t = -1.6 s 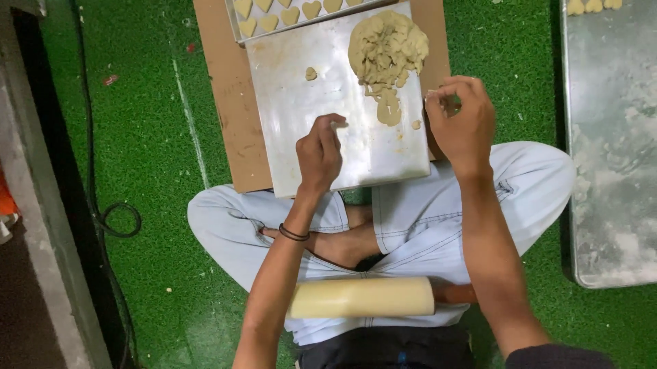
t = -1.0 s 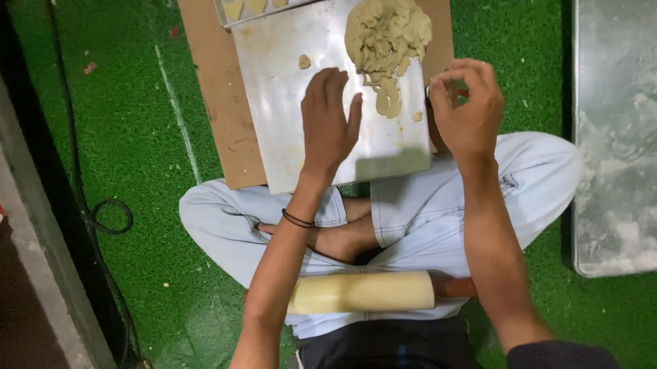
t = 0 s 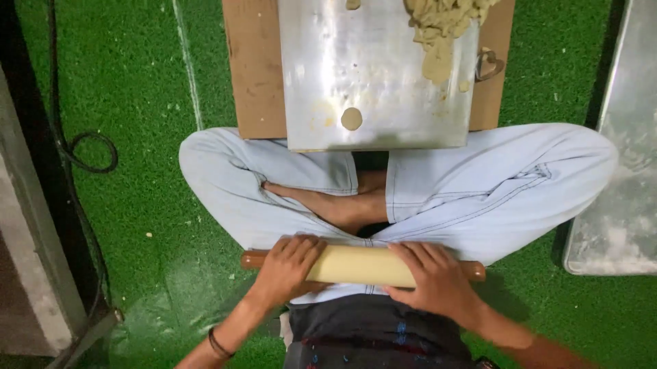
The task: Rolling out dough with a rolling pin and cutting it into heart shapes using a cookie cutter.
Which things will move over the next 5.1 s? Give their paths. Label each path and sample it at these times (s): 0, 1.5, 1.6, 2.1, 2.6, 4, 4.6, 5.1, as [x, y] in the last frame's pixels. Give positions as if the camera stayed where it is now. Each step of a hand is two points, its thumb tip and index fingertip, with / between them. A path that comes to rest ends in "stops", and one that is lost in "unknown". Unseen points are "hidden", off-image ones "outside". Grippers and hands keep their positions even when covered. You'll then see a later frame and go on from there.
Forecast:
rolling pin with brown handles: [362, 265] [334, 124] [334, 107] [330, 118] [329, 104] [336, 164] [338, 170] [326, 129]
small piece of dough: [351, 119] [351, 119] [351, 119] [351, 119] hidden [331, 101] [343, 106] [343, 97]
left hand: [323, 285]/[326, 240] [305, 146]/[288, 110] [303, 114]/[283, 80] [307, 146]/[294, 107] [307, 105]/[283, 70] [319, 176]/[307, 151] [323, 180]/[309, 151] [321, 153]/[295, 100]
right hand: [383, 282]/[387, 242] [363, 135]/[372, 107] [365, 93]/[371, 82] [359, 129]/[363, 106] [363, 91]/[358, 77] [334, 106]/[324, 79] [353, 110]/[363, 99] [369, 92]/[379, 94]

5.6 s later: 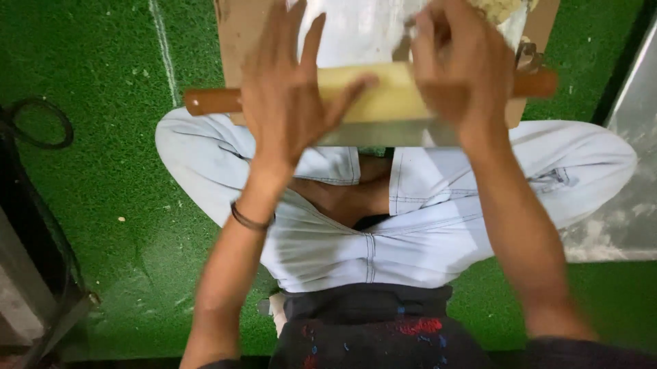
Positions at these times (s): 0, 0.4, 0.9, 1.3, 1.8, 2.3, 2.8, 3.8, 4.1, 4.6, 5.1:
rolling pin with brown handles: [372, 92] [377, 101] [379, 128] [373, 115] [367, 75] [368, 190] [362, 195] stops
metal heart-shaped cookie cutter: [528, 56] [528, 56] [528, 56] [528, 56] [528, 56] [528, 56] [534, 46] [426, 88] [427, 86] [396, 104] [389, 106]
left hand: [379, 72]/[319, 13] [371, 88]/[327, 38] [371, 143]/[335, 97] [361, 111]/[335, 71] [362, 35]/[325, 4] [372, 202]/[363, 173] [376, 211]/[362, 188] [364, 190]/[359, 188] [364, 192]/[358, 191] [362, 193]/[359, 188] [356, 207]/[344, 178]
right hand: [422, 25]/[422, 30] [430, 50]/[427, 41] [426, 105]/[419, 86] [421, 91]/[410, 79] [417, 17]/[414, 15] [410, 152]/[418, 135] [519, 61]/[549, 22] [420, 107]/[451, 69] [430, 105]/[419, 65] [394, 118]/[400, 85] [401, 157]/[411, 145]

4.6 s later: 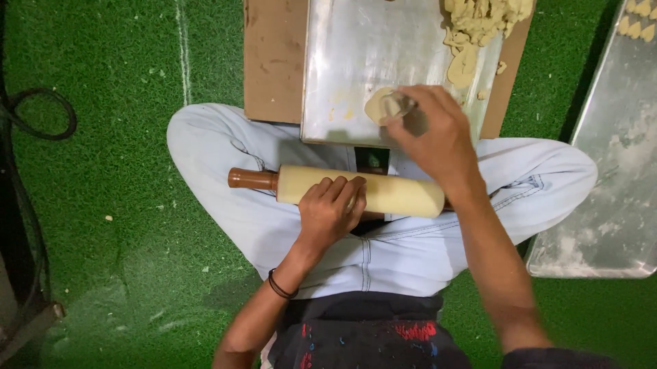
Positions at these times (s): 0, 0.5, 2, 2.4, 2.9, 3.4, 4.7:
rolling pin with brown handles: [360, 191] [359, 190] [389, 106] [394, 106] [397, 101] [402, 186] [382, 266]
metal heart-shaped cookie cutter: [394, 106] [388, 106] [388, 106] [388, 106] [388, 106] [388, 106] [398, 86]
left hand: [361, 187]/[358, 181] [355, 201]/[345, 172] [357, 66]/[342, 61] [342, 66]/[336, 67] [360, 65]/[348, 69] [364, 182]/[356, 169] [411, 263]/[407, 226]
right hand: [392, 117]/[398, 88] [398, 152]/[406, 142] [447, 74]/[450, 74] [440, 79]/[443, 80] [450, 75]/[457, 81] [488, 185]/[487, 173] [392, 93]/[410, 51]

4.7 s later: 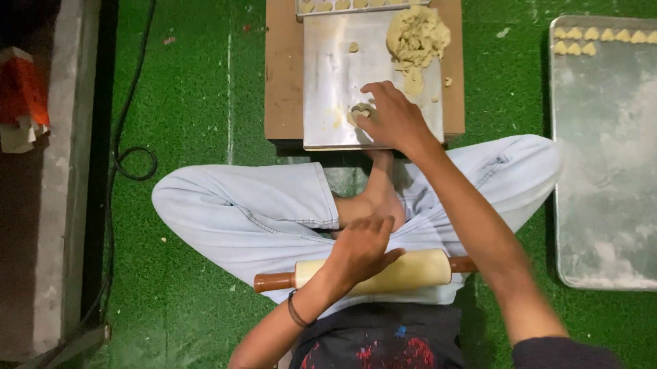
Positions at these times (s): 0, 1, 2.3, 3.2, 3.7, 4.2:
small piece of dough: [360, 115] [360, 115] [360, 115] [360, 115] [364, 129] [393, 65]
metal heart-shaped cookie cutter: [361, 114] [409, 102] stops
flat brown cardboard sheet: [362, 26] [362, 26] [361, 4] outside stops
left hand: [401, 252]/[390, 218] [415, 214]/[408, 194] [287, 99]/[270, 92] [250, 108]/[258, 109] [267, 125]/[231, 115] [271, 124]/[235, 118]
right hand: [357, 118]/[365, 91] [370, 121]/[372, 106] [473, 74]/[473, 68] [392, 118]/[389, 107] [362, 140]/[361, 125] [414, 63]/[408, 55]

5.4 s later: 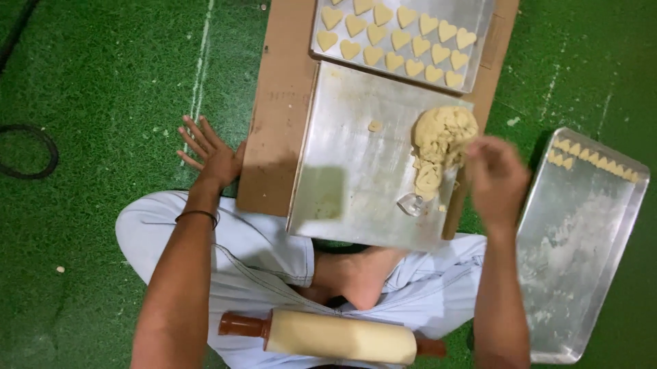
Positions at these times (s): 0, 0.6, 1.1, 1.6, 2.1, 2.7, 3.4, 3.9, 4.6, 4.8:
small piece of dough: [469, 150] [466, 164] [473, 112] [457, 127] [455, 138] [461, 145] [449, 149] [437, 193] [422, 217] [420, 214]
left hand: [245, 136]/[201, 114] [229, 131]/[195, 109] [248, 132]/[200, 104] [211, 126]/[192, 99] [205, 117]/[197, 93] [222, 114]/[192, 85] [226, 110]/[193, 85] [229, 112]/[197, 83] [236, 108]/[197, 79] [239, 110]/[198, 80]
right hand: [474, 147]/[476, 140] [466, 174]/[473, 162] [478, 123]/[474, 104] [459, 134]/[464, 121] [455, 138]/[467, 138] [461, 154]/[463, 138] [443, 160]/[457, 132] [444, 197]/[437, 185] [434, 207]/[417, 196] [447, 201]/[445, 227]

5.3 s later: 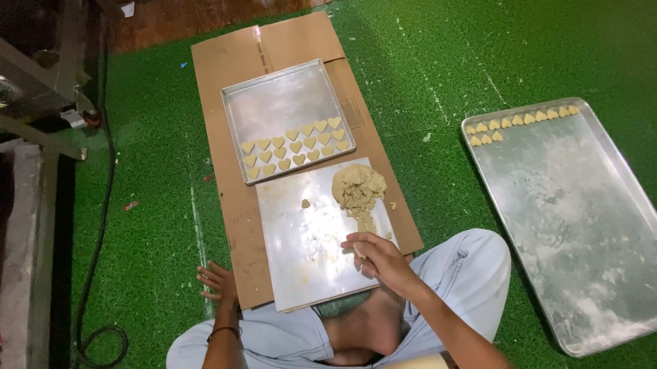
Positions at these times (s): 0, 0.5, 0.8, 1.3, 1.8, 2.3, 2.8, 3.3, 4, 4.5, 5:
small piece of dough: [358, 251] hidden hidden hidden [386, 192] [372, 194] [392, 193] [376, 268] [352, 301] [347, 295] [343, 303]
left hand: [243, 262]/[205, 262] [239, 263]/[203, 263] [215, 273]/[201, 262] [208, 275]/[200, 265] [215, 279]/[200, 267] [236, 276]/[202, 273] [242, 272]/[206, 277] [212, 275]/[186, 273] [343, 314]/[341, 304] [343, 313]/[331, 290] [338, 310]/[334, 301]
right hand: [358, 246]/[346, 240] [380, 237]/[388, 259] [356, 245]/[347, 253] [359, 253]/[355, 261] [375, 194]/[377, 183] [370, 196]/[371, 191] [400, 191]/[390, 187] [373, 255]/[364, 249] [375, 293]/[349, 282] [364, 303]/[356, 283] [362, 314]/[355, 297]

